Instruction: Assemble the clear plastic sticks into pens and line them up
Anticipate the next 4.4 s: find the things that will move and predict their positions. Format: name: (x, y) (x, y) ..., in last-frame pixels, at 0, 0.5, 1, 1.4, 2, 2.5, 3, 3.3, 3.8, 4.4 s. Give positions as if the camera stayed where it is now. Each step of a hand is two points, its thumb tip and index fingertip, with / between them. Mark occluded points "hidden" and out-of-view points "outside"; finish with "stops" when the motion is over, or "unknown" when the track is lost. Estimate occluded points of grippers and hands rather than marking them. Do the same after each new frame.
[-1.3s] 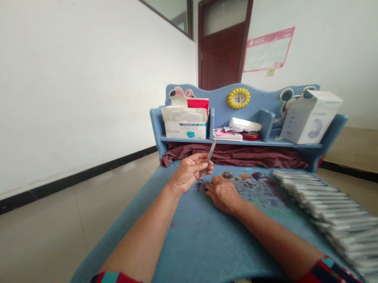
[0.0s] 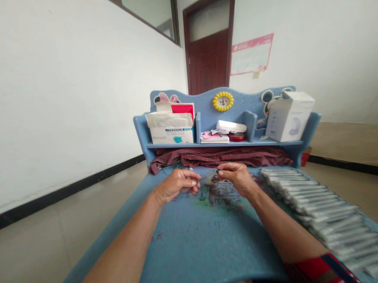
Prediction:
clear plastic pen barrel: (205, 178) (203, 184) (205, 187) (205, 185) (206, 187) (207, 186) (208, 188) (211, 188) (215, 182) (216, 175)
left hand: (197, 184)/(201, 180) (196, 188)/(201, 185) (197, 191)/(201, 189) (199, 190)/(202, 187) (199, 192)/(203, 190) (201, 192)/(204, 188) (202, 194)/(205, 190) (202, 196)/(208, 191) (205, 191)/(210, 191) (194, 181)/(193, 172)
right hand: (219, 174)/(218, 169) (217, 180)/(216, 179) (214, 180)/(218, 190) (214, 179)/(217, 187) (215, 177)/(221, 188) (216, 174)/(221, 188) (215, 178)/(223, 191) (217, 180)/(225, 191) (218, 183)/(220, 185) (223, 178)/(222, 181)

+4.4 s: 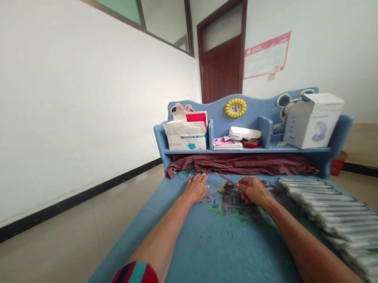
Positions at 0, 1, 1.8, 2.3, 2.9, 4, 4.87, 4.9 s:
clear plastic pen barrel: (229, 181) (228, 181) (223, 189) (225, 186) (213, 180) (214, 183) (211, 186) (210, 186)
small pen tip cone: hidden hidden (202, 185) (204, 175) (199, 171) (203, 175) (200, 177) (200, 178)
right hand: (237, 185)/(236, 188) (235, 184)/(234, 187) (233, 191)/(233, 195) (234, 190)/(235, 193) (223, 187)/(226, 192) (224, 192)/(224, 199) (220, 194)/(221, 202) (220, 193)/(222, 202)

